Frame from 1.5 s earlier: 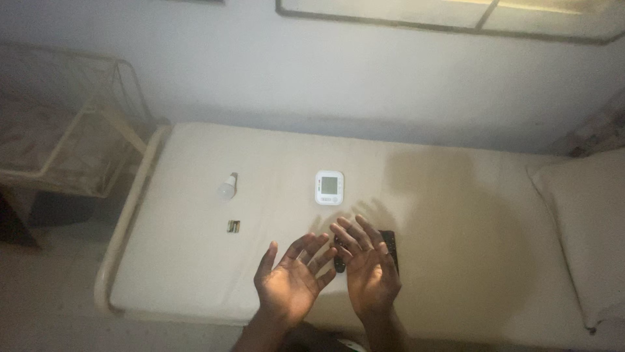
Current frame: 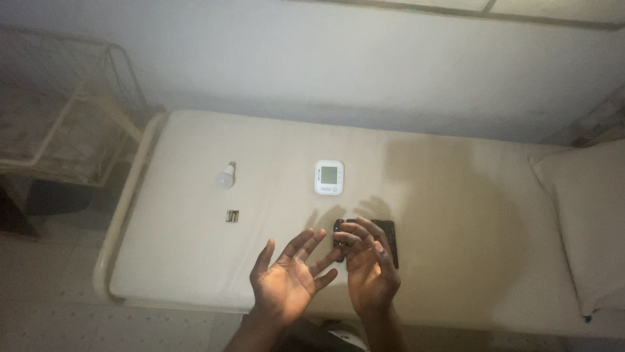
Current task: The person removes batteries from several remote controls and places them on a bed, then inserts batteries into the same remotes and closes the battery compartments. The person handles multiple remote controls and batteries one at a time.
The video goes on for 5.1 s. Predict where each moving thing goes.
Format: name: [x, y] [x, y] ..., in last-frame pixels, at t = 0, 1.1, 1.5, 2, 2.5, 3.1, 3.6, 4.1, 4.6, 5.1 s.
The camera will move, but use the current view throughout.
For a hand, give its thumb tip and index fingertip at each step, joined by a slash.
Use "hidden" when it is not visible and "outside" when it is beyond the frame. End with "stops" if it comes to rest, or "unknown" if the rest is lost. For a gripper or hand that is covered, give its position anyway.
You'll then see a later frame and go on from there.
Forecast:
oval black remote: [339, 235] [339, 235] [339, 235] [342, 232] [332, 232] [302, 239] [275, 247] [312, 267] [321, 272] [298, 263]
small black battery cover: hidden hidden hidden hidden hidden [312, 262] [283, 264] [318, 272] [322, 257] [346, 275]
yellow battery: hidden hidden hidden hidden hidden hidden hidden hidden [323, 278] [305, 274]
yellow battery: hidden hidden hidden hidden hidden hidden hidden hidden [317, 278] [299, 274]
left hand: [268, 240]/[311, 231] [268, 246]/[284, 250] [280, 262]/[287, 267] [271, 286]/[275, 292] [264, 292]/[270, 299] [277, 234]/[301, 240] [274, 222]/[294, 236] [292, 236]/[316, 246] [315, 232]/[333, 247] [283, 226]/[317, 235]
right hand: [378, 246]/[359, 220] [420, 255]/[408, 247] [391, 263]/[391, 266] [338, 247]/[341, 245] [327, 259]/[335, 239] [327, 262]/[313, 255] [288, 285]/[290, 272] [325, 270]/[322, 263] [331, 257]/[326, 256] [354, 263]/[352, 257]

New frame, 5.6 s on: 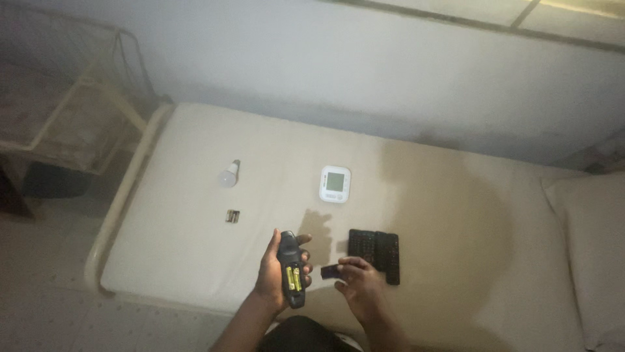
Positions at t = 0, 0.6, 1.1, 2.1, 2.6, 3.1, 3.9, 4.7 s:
oval black remote: [291, 269] [259, 275] [271, 266] [311, 266] [316, 266] [307, 261] [315, 267] [307, 262]
small black battery cover: [331, 272] [326, 269] [329, 252] stops
yellow battery: [297, 279] [265, 284] [277, 274] [314, 282] [326, 272] [337, 262] hidden hidden
yellow battery: [290, 279] [258, 286] [271, 276] [309, 280] [313, 279] [305, 269] [313, 276] [306, 268]
left hand: [274, 232]/[308, 240] [239, 241]/[272, 247] [253, 233]/[283, 239] [300, 232]/[331, 243] [303, 232]/[333, 244] [290, 225]/[319, 238] [303, 232]/[326, 249] [292, 227]/[314, 243]
right hand: [350, 264]/[344, 261] [337, 267]/[337, 267] [319, 266]/[320, 260] [318, 273]/[320, 272] [322, 269]/[328, 266] [336, 261]/[334, 268] [320, 277]/[318, 273] [312, 280]/[316, 276]

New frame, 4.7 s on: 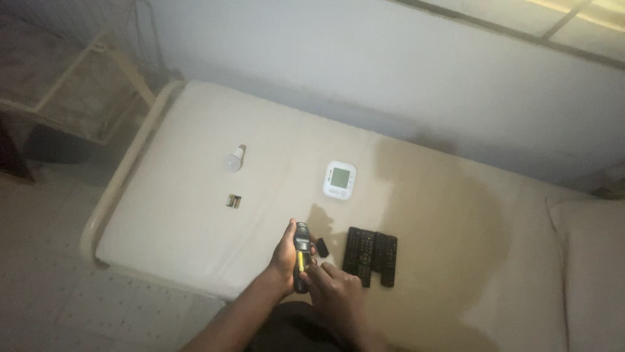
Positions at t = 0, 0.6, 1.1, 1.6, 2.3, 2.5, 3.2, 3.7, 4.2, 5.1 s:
oval black remote: [302, 256] [303, 258] [307, 259] [296, 256] [245, 267] [226, 264] [168, 262] [161, 261] [163, 264] [185, 268]
yellow battery: hidden hidden [343, 285] [358, 285] hidden hidden hidden [252, 203] [251, 201] [245, 204]
yellow battery: [301, 262] [303, 262] [336, 264] [350, 265] [300, 242] [279, 221] [248, 201] [241, 203] stops
left hand: [290, 219]/[312, 238] [288, 224]/[311, 240] [292, 222]/[318, 239] [280, 218]/[307, 234] [227, 233]/[256, 245] [208, 232]/[236, 243] [154, 233]/[182, 244] [147, 233]/[175, 243] [149, 235]/[176, 246] [174, 236]/[200, 250]
right hand: [306, 276]/[310, 272] [310, 263]/[309, 274] [340, 261]/[328, 267] [355, 259]/[344, 263] [299, 239]/[298, 245] [276, 223]/[276, 228] [246, 206]/[249, 214] [255, 208]/[253, 211] [251, 202]/[252, 194] [304, 249]/[314, 240]

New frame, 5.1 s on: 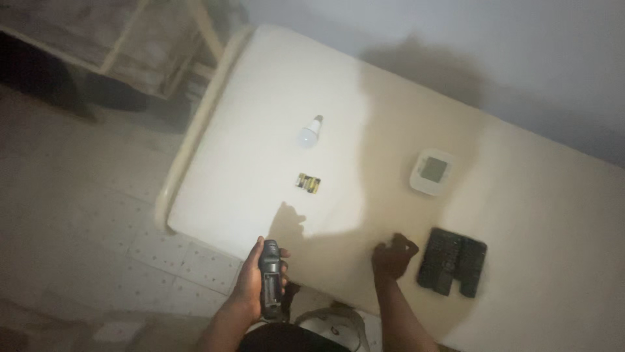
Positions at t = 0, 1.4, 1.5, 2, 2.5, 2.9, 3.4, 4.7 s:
oval black remote: [271, 278] [424, 301] [425, 301] [430, 303] [430, 306] [428, 307] [429, 313] [391, 278]
left hand: [258, 238]/[285, 255] [400, 260]/[434, 277] [403, 261]/[436, 277] [406, 264]/[437, 277] [407, 268]/[438, 283] [408, 267]/[437, 285] [404, 265]/[442, 289] [389, 279]/[398, 276]
right hand: [382, 245]/[396, 236] [442, 323]/[442, 311] [444, 322]/[444, 311] [443, 323]/[445, 320] [445, 327]/[447, 323] [445, 337]/[446, 333] [441, 331]/[446, 317] [417, 317]/[410, 303]

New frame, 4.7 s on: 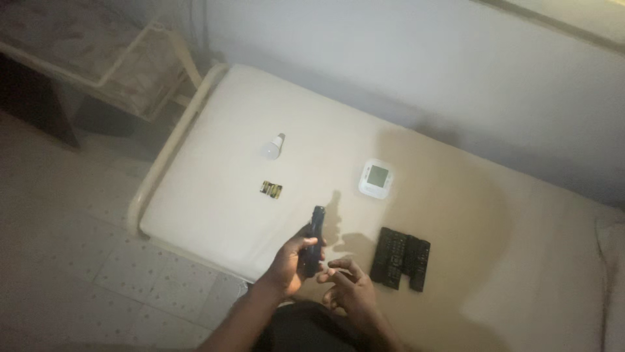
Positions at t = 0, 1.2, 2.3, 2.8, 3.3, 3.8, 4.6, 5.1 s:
oval black remote: [313, 241] [189, 167] [193, 181] stops
long black remote: [381, 254] [381, 254] [381, 254] [369, 244] [371, 244] [360, 249] [321, 246] [307, 235]
rounded black battery cover: hidden hidden hidden hidden hidden [367, 273] [334, 300] [360, 301]
yellow battery: hidden hidden hidden hidden hidden hidden [332, 271] [320, 264]
left hand: [311, 238]/[320, 239] [193, 172]/[184, 166] [214, 286]/[229, 271] [229, 307]/[218, 299] [222, 302]/[213, 300] [288, 250]/[287, 245] [301, 208]/[331, 229] [285, 195]/[315, 216]
right hand: [332, 269]/[331, 264] [330, 287]/[334, 290] [370, 273]/[373, 272] [363, 255]/[379, 245] [368, 257]/[377, 249] [387, 263]/[368, 254] [331, 280]/[329, 261] [351, 284]/[347, 281]

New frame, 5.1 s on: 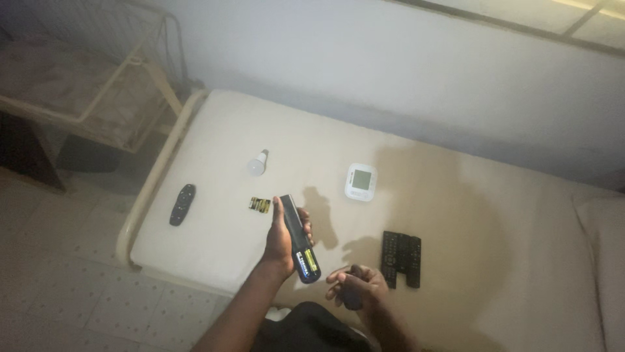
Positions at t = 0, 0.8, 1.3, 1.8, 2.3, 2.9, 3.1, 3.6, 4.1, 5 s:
long black remote: [298, 239] [310, 256] [307, 255] [309, 254] [310, 257] [309, 259] [309, 261] [305, 263] [307, 269] [262, 268]
rounded black battery cover: [353, 293] [336, 292] hidden hidden hidden hidden hidden [332, 293] hidden hidden
yellow battery: [311, 260] [314, 281] [311, 276] [314, 272] [314, 274] [314, 274] [313, 273] [313, 277] [324, 252] [286, 225]
left hand: [272, 198]/[302, 216] [297, 211]/[323, 235] [296, 209]/[317, 234] [295, 210]/[316, 232] [297, 213]/[318, 234] [295, 218]/[312, 236] [293, 220]/[311, 236] [292, 221]/[307, 239] [317, 247]/[318, 251] [263, 235]/[269, 240]
right hand: [342, 278]/[339, 277] [318, 299]/[317, 273] [313, 294]/[314, 287] [320, 287]/[323, 286] [320, 289]/[323, 284] [323, 285]/[324, 282] [324, 289]/[318, 278] [322, 284]/[320, 277] [332, 246]/[332, 244] [283, 235]/[290, 217]

